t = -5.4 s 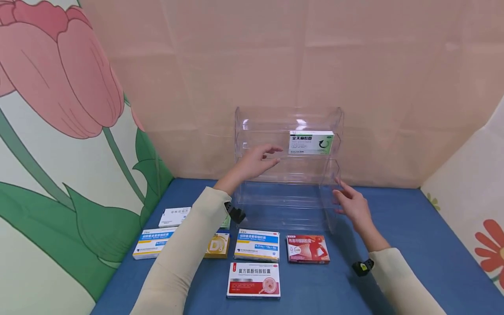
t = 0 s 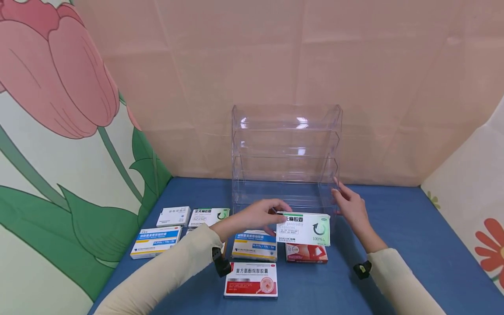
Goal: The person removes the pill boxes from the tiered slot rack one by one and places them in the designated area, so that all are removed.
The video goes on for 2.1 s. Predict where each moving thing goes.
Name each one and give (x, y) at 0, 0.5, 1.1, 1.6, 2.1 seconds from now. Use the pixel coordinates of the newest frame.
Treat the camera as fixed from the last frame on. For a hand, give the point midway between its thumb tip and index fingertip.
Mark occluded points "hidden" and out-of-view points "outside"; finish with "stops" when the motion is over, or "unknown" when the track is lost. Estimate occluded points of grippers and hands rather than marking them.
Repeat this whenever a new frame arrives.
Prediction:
white and green pill box: (303, 228) (304, 245) (307, 261) (310, 271) (311, 279)
left hand: (286, 217) (287, 232) (291, 248) (292, 259) (294, 267)

